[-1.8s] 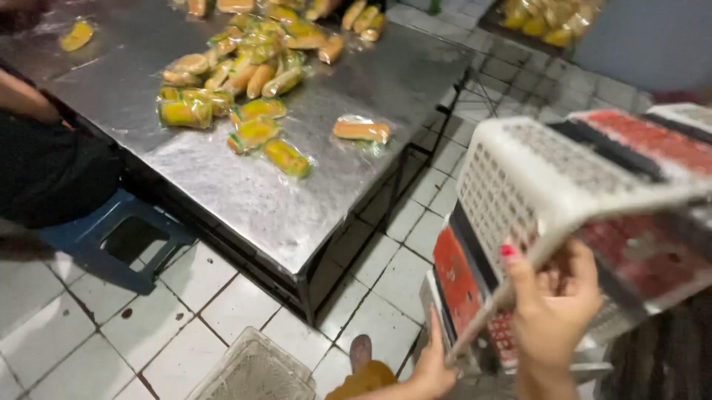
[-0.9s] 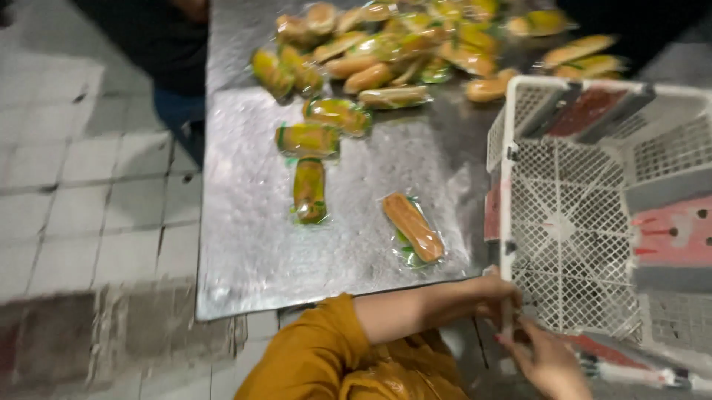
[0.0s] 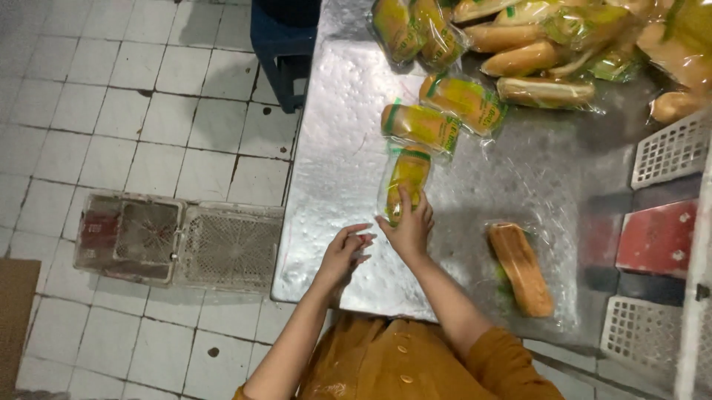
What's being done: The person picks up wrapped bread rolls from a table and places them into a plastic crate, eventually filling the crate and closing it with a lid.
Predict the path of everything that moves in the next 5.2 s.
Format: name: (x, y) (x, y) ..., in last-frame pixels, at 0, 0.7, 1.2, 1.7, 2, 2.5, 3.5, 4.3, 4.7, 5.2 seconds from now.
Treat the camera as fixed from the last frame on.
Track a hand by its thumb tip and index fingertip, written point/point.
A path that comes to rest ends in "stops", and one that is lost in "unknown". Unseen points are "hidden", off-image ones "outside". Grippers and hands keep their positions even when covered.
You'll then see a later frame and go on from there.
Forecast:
wrapped bread roll: (407, 184) (388, 222) (379, 216) (340, 186) (345, 154) (351, 151) (360, 186) (369, 233) (403, 232) outside
wrapped bread roll: (521, 269) (518, 252) (483, 221) (373, 196) (370, 156) (380, 151) (389, 186) (389, 236) (430, 241) outside
wrapped bread roll: (421, 128) (421, 128) (421, 128) (408, 120) (394, 165) (407, 163) (413, 199) (412, 246) (448, 266) outside
wrapped bread roll: (462, 103) (462, 103) (462, 103) (462, 103) (462, 103) (431, 139) (436, 188) (432, 238) (481, 260) outside
wrapped bread roll: hidden hidden hidden hidden hidden hidden (472, 209) (456, 243) (502, 273) outside
left hand: (362, 236)/(366, 226) (391, 216)/(386, 181) (385, 217)/(398, 196) (383, 188)/(357, 175) (398, 151)/(356, 140) (410, 148)/(364, 142) (424, 187)/(374, 166) (399, 233)/(361, 202) (435, 243)/(401, 201) outside
right hand: (378, 219)/(402, 186) (523, 261)/(533, 253) (464, 252)/(490, 220) (408, 159)/(405, 125) (391, 207)/(398, 167) (430, 168)/(444, 155) (486, 215)/(473, 195) (426, 255)/(468, 227) (461, 276)/(528, 264) outside

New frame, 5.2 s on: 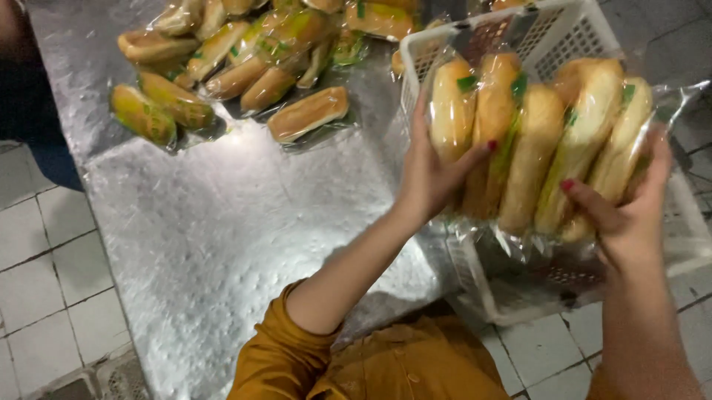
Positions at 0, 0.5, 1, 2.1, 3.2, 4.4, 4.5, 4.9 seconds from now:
white plastic crate with red panels: (556, 167) (556, 167) (556, 167) (556, 167) (556, 167) (556, 167) (556, 167) (515, 162)
wrapped bread roll: (451, 128) (425, 117) hidden hidden hidden (401, 121) stops
wrapped bread roll: (493, 133) (452, 111) hidden hidden hidden (425, 108) stops
wrapped bread roll: (531, 159) (470, 119) (465, 114) (452, 101) stops
wrapped bread roll: (578, 147) (488, 108) (488, 102) (472, 87) stops
wrapped bread roll: (612, 156) (508, 108) (508, 95) (494, 85) stops
wrapped bread roll: (308, 114) (308, 114) (308, 114) (254, 238) (296, 238) (506, 79) (510, 73) (510, 73)
wrapped bread roll: (268, 89) (268, 89) (268, 89) (268, 89) (316, 228) (531, 57) (536, 48) (533, 54)
left hand: (491, 148)/(426, 76) (453, 122)/(416, 91) (451, 107)/(443, 101) (237, 230)/(224, 226) (288, 236)/(287, 217) (505, 139)/(491, 119) (509, 139)/(497, 118) (504, 243)/(481, 232)
right hand: (573, 181)/(654, 126) (487, 116)/(516, 82) (486, 114)/(494, 93) (263, 223)/(260, 224) (333, 220)/(333, 190) (503, 95)/(528, 59) (505, 88)/(528, 49) (502, 91)/(504, 69)

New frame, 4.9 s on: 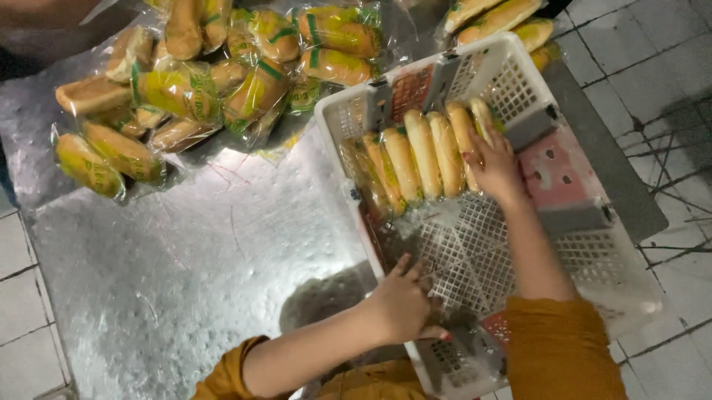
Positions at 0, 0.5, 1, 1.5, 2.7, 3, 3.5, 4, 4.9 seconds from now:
white plastic crate with red panels: (484, 217) (483, 255) (490, 289) (495, 291) (465, 220) stops
wrapped bread roll: (466, 144) (447, 226) (447, 226) (447, 226) hidden hidden hidden hidden hidden
wrapped bread roll: (487, 131) (468, 220) (468, 220) (468, 220) hidden hidden hidden hidden hidden
wrapped bread roll: hidden hidden hidden (181, 227) (58, 321) (42, 299) (42, 299) outside outside
wrapped bread roll: hidden hidden hidden hidden (50, 178) (90, 171) (127, 252) (108, 378) (108, 378)
wrapped bread roll: hidden hidden hidden hidden (122, 154) (122, 154) (156, 247) outside outside
wrapped bread roll: hidden hidden hidden hidden hidden hidden (167, 170) (196, 272) (196, 272)
wrapped bread roll: hidden hidden hidden hidden (190, 98) (190, 98) (229, 196) (273, 289) (273, 289)
wrapped bread roll: hidden hidden hidden hidden hidden hidden (227, 229) (283, 317) (283, 317)
wrapped bread roll: hidden hidden hidden hidden hidden hidden (167, 151) (176, 253) (176, 253)
left hand: (448, 339)/(434, 310) outside outside outside (103, 268)/(65, 260) (44, 114)/(34, 107) (145, 187)/(153, 170) outside outside
right hand: (465, 152)/(469, 126) (467, 240)/(466, 231) (403, 327)/(397, 311) (429, 300)/(426, 291) (189, 178)/(193, 166) (200, 38)/(220, 44) (212, 176)/(218, 153) (180, 341)/(178, 319) outside

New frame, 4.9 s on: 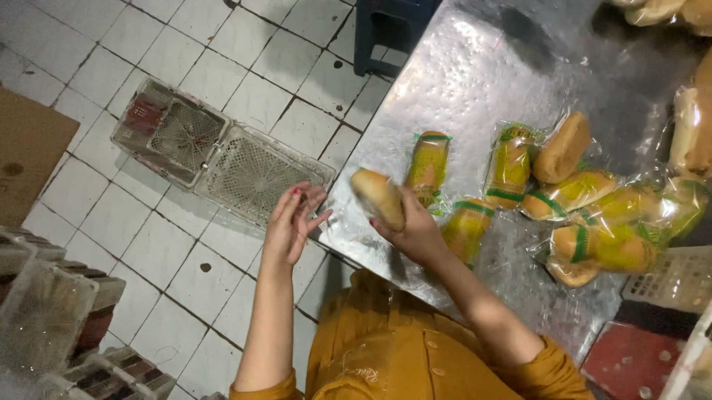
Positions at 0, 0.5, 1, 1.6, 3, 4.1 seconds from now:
wrapped bread roll: (378, 198) (356, 224) (375, 199) (393, 189) (403, 200) (398, 205)
wrapped bread roll: (427, 167) (425, 165) (395, 224) (411, 205) (420, 215) (416, 221)
wrapped bread roll: (465, 231) (465, 231) (465, 231) (433, 226) (443, 230) (440, 231)
wrapped bread roll: (511, 164) (511, 164) (511, 164) (511, 164) (458, 241) (461, 241)
wrapped bread roll: (606, 247) (606, 247) (606, 247) (606, 247) (606, 247) (490, 242)
left hand: (299, 194)/(309, 187) (371, 223)/(324, 189) (402, 225)/(383, 205) (439, 229)/(401, 192) (449, 246)/(412, 197) (423, 219)/(389, 184)
right hand: (369, 228)/(390, 189) (394, 196)/(406, 182) (411, 249)/(410, 232) (429, 243)/(434, 220) (470, 241)/(476, 226) (495, 250)/(500, 234)

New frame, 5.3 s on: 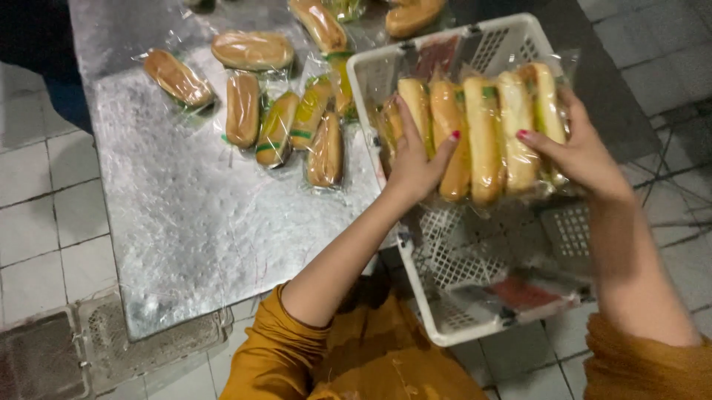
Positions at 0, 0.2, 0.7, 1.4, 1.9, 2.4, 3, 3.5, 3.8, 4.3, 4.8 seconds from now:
wrapped bread roll: (415, 128) (380, 108) (379, 112) stops
wrapped bread roll: (449, 139) (415, 115) (407, 112) stops
wrapped bread roll: (484, 139) (436, 114) (432, 107) stops
wrapped bread roll: (517, 131) (459, 105) (455, 96) stops
wrapped bread roll: (547, 120) (478, 96) (482, 91) (472, 81) stops
wrapped bread roll: (325, 149) (325, 149) (325, 149) (313, 168) (322, 177) (266, 171) (279, 131) (560, 45) (530, 63) (515, 68) (519, 88)
wrapped bread roll: (277, 129) (277, 129) (277, 129) (277, 129) (265, 158) (258, 210) (256, 149) (521, 67) (504, 78) (496, 84) (497, 93)
left hand: (455, 135)/(397, 96) (421, 112)/(387, 82) (396, 145)/(386, 107) (257, 201)/(250, 180) (245, 199)/(252, 176) (262, 213)/(225, 220) (264, 167)/(206, 136) (524, 68)/(510, 72) (513, 103)/(500, 87) (488, 141)/(483, 111) (421, 186)/(434, 157)
right hand: (521, 137)/(558, 87) (454, 106)/(469, 66) (490, 83)/(513, 50) (299, 177)/(328, 156) (317, 188)/(351, 162) (272, 197)/(279, 155) (287, 173)/(307, 126) (545, 87)/(584, 45) (524, 80)/(543, 51) (494, 101)/(507, 74) (458, 175)/(448, 168)

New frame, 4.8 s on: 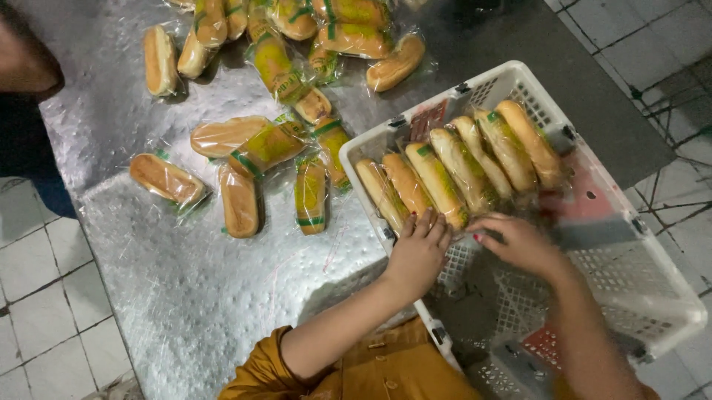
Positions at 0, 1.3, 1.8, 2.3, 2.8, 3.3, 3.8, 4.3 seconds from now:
wrapped bread roll: (310, 194) (238, 241) (217, 311) (186, 339) (206, 306) (223, 293) (213, 294) (220, 292)
wrapped bread roll: (239, 199) (239, 199) (257, 195) (253, 275) (235, 286) (244, 297) (226, 293) (229, 289)
wrapped bread roll: hidden (315, 194) (315, 194) (315, 194) (315, 194) (315, 193) (243, 296) (236, 298)
wrapped bread roll: (335, 152) (335, 152) (335, 152) (335, 152) (335, 152) (335, 152) (335, 152) (323, 179)
left hand: (443, 257)/(451, 224) (214, 356)/(221, 337) (195, 320)/(159, 316) (167, 346)/(125, 332) (206, 309)/(201, 304) (240, 304)/(219, 295) (241, 299)/(202, 294) (242, 297)/(203, 293)
right hand: (481, 242)/(467, 233) (228, 274)/(222, 254) (246, 212)/(286, 177) (292, 241)/(275, 246) (234, 329)/(231, 282) (319, 199)/(308, 192) (252, 281)/(259, 276) (320, 201)/(333, 169)

